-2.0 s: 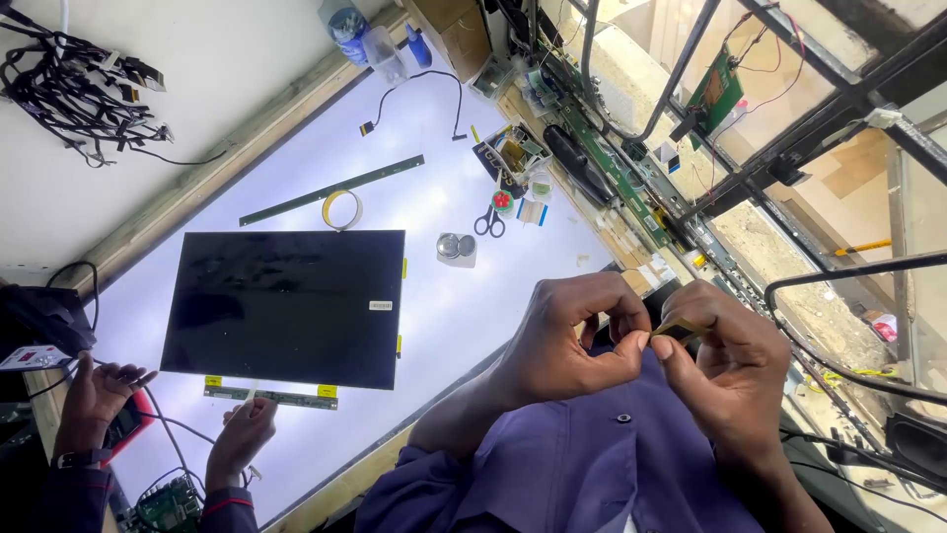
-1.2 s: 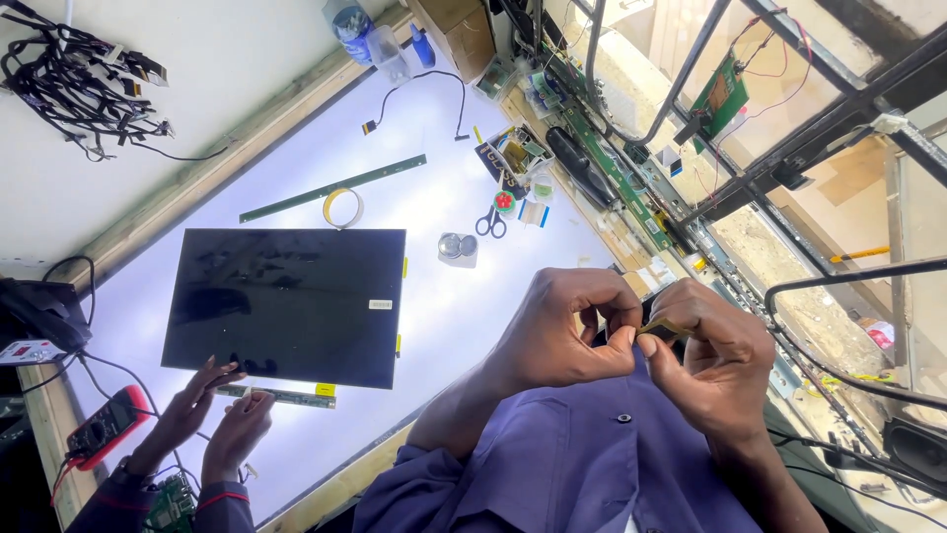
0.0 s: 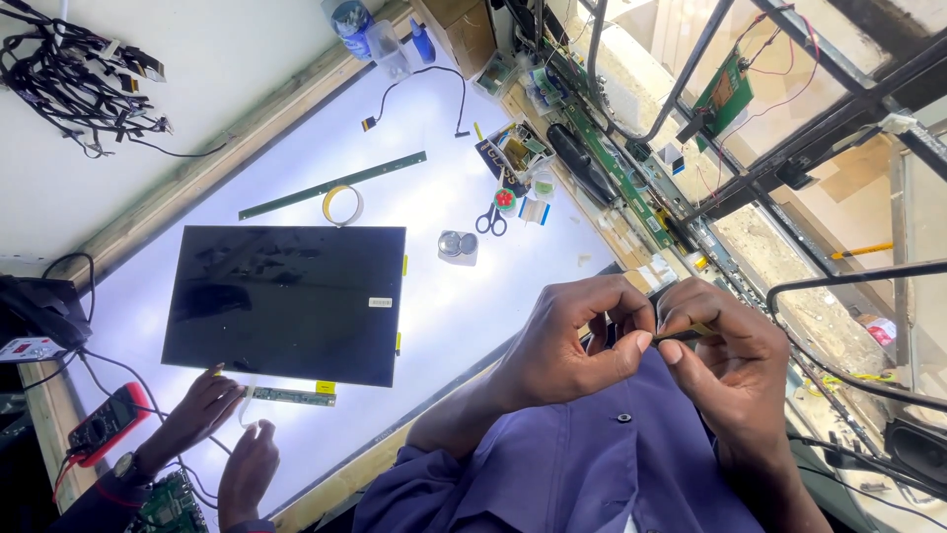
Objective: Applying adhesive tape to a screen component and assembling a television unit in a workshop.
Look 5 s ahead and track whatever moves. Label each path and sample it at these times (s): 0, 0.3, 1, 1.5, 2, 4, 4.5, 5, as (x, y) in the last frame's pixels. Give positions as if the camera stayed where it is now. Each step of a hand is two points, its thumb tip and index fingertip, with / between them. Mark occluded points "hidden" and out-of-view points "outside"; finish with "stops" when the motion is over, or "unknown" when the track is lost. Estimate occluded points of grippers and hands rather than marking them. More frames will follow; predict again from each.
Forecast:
small yellow-green flex film chip: (675, 332) (661, 331) (660, 333) (659, 327) (656, 327) hidden hidden hidden
left hand: (646, 336)/(647, 339) (640, 335)/(643, 335) (647, 329)/(633, 330) (651, 324)/(649, 318) (654, 328)/(655, 318) unknown

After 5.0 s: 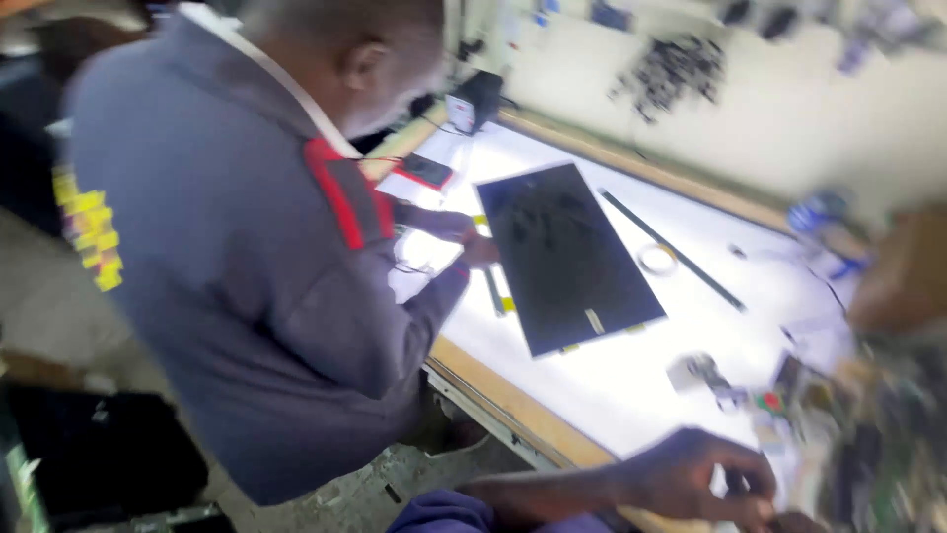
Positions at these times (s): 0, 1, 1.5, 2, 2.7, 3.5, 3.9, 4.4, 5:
small yellow-green flex film chip: hidden outside outside outside outside outside outside (746, 507) (711, 461)
small white cotton wad: hidden hidden hidden hidden hidden hidden hidden outside (755, 492)
left hand: (748, 506)/(763, 502) outside outside outside outside outside outside (700, 469)/(698, 467) (690, 454)/(703, 454)

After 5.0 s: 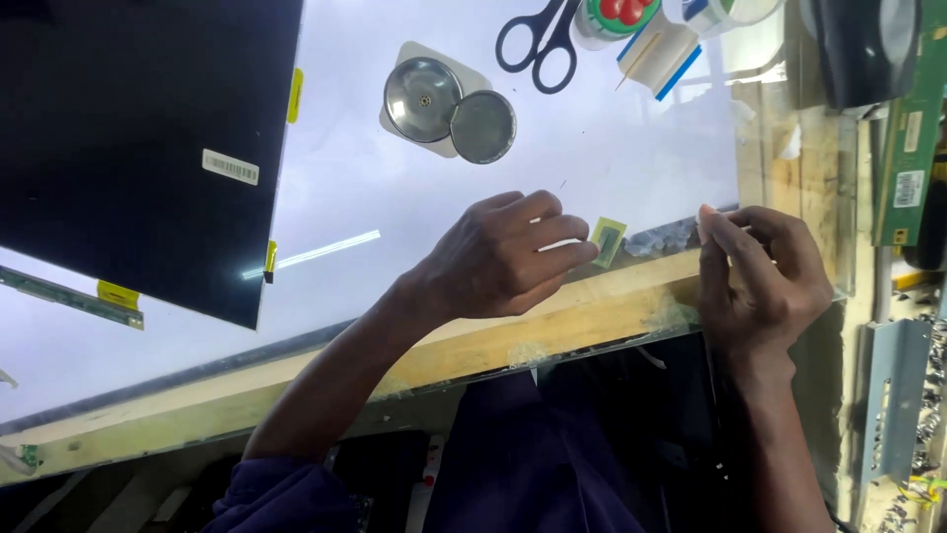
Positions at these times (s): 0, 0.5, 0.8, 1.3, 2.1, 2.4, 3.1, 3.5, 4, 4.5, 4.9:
small yellow-green flex film chip: (607, 241) (593, 236) (591, 237) (589, 243) (577, 247) (578, 248) (596, 245) (592, 233) (589, 221) (591, 223) (602, 219)
small white cotton wad: (706, 212) (706, 224) (698, 233) (699, 239) hidden hidden (606, 238) (603, 257) (609, 255) (605, 260) (608, 253)
left hand: (570, 255)/(587, 250) (559, 243)/(561, 256) (551, 244)/(552, 263) (549, 257)/(537, 272) (554, 271)/(532, 274) (552, 269)/(531, 272) (561, 265)/(554, 268) (551, 244)/(545, 264) (559, 228)/(543, 256) (559, 227)/(554, 250) (568, 234)/(582, 239)
right hand: (712, 211)/(706, 214) (722, 246)/(701, 225) (700, 236)/(705, 240) (695, 247)/(698, 244) (358, 99)/(375, 107) (372, 93)/(370, 104) (596, 227)/(614, 231) (607, 253)/(614, 261) (611, 250)/(622, 271) (611, 255)/(622, 274) (614, 250)/(620, 266)

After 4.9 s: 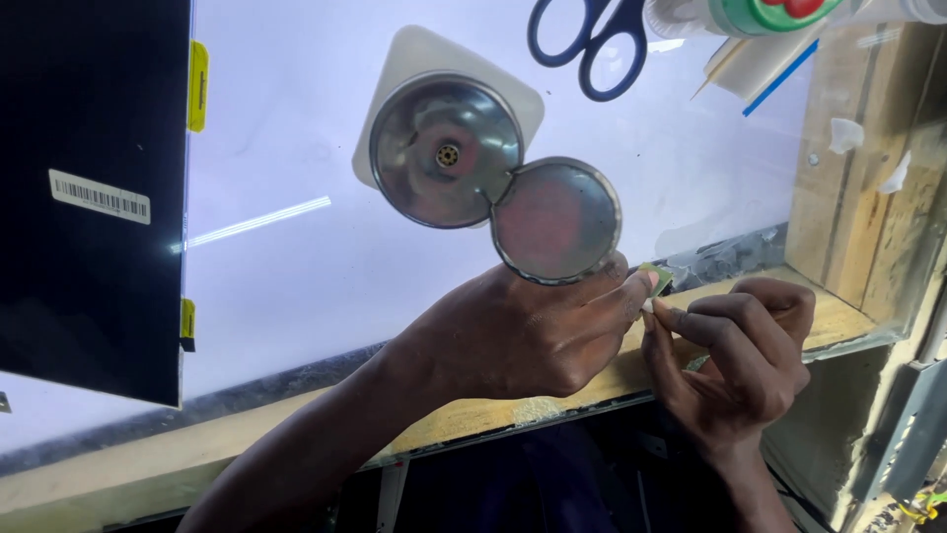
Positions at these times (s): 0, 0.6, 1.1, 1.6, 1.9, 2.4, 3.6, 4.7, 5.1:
small yellow-green flex film chip: (658, 278) (661, 283) (666, 281) (668, 290) (671, 290) (668, 289) (666, 295) (654, 300) (653, 300)
small white cotton wad: (650, 305) (661, 309) (653, 299) (661, 300) (666, 293) (667, 296) (691, 290) (694, 303) (654, 317)
left hand: (612, 297)/(627, 300) (620, 301)/(641, 292) (626, 311)/(645, 300) (612, 300)/(647, 307) (632, 316)/(651, 312) (627, 322)/(653, 315) (616, 329)/(646, 317) (609, 330)/(626, 324) (605, 312)/(614, 310)
right hand: (658, 304)/(664, 323) (666, 303)/(676, 323) (664, 301)/(671, 321) (673, 300)/(680, 323) (673, 298)/(681, 315) (676, 298)/(685, 318) (691, 286)/(696, 310) (697, 300)/(703, 325) (659, 315)/(667, 342)

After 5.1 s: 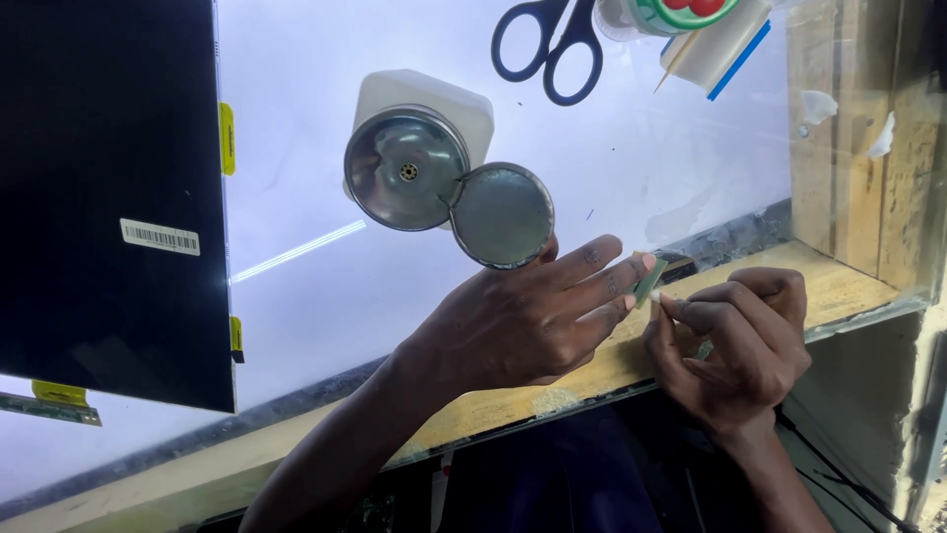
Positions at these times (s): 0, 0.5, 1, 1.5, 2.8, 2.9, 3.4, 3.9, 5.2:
small white cotton wad: (656, 296) (641, 304) (648, 312) (657, 314) (639, 311) (654, 314) (655, 305) (642, 306) (637, 312)
left hand: (603, 293)/(612, 291) (607, 297)/(622, 288) (607, 305)/(615, 297) (613, 312)/(626, 298) (609, 312)/(627, 296) (609, 307)/(618, 297) (605, 304)/(618, 291) (601, 303)/(619, 292) (604, 295)/(619, 282)
right hand: (659, 294)/(670, 319) (650, 306)/(659, 321) (658, 308)/(663, 330) (666, 309)/(671, 340) (654, 308)/(658, 329) (664, 307)/(665, 330) (659, 303)/(666, 325) (658, 305)/(663, 323) (646, 314)/(655, 328)

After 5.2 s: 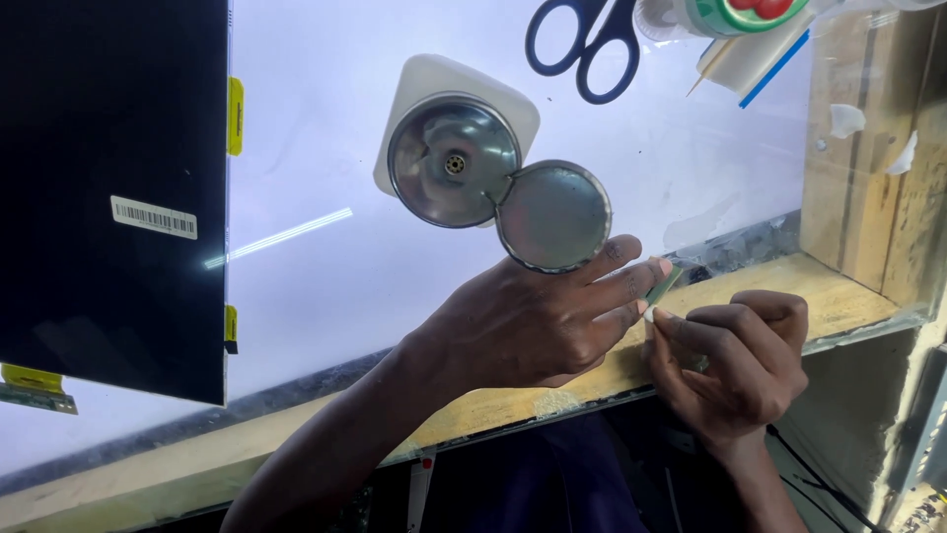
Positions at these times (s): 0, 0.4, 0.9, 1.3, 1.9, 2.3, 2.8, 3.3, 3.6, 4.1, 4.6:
small yellow-green flex film chip: (663, 281) (657, 285) (661, 286) (660, 279) (665, 287) (658, 292) (648, 305) (647, 298) (646, 296) (637, 287) (640, 284)
small white cotton wad: (650, 314) (675, 309) (687, 312) (657, 309) (681, 313) (708, 327) (648, 357) (686, 301) (655, 327) (645, 315) (639, 314)
left hand: (623, 296)/(636, 283) (626, 321)/(631, 311) (632, 303)/(610, 311) (626, 289)/(613, 304) (643, 311)/(612, 308) (622, 292)/(695, 306) (641, 293)/(663, 269) (617, 312)/(667, 310) (631, 315)/(669, 298) (640, 315)/(669, 293) (640, 319)/(671, 295)
right hand: (659, 316)/(667, 331) (686, 306)/(688, 328) (694, 305)/(700, 335) (658, 301)/(676, 339) (683, 309)/(688, 343) (720, 328)/(723, 359) (652, 355)/(658, 373) (691, 297)/(697, 319) (670, 316)/(675, 345) (656, 312)/(659, 334) (649, 317)/(652, 334)

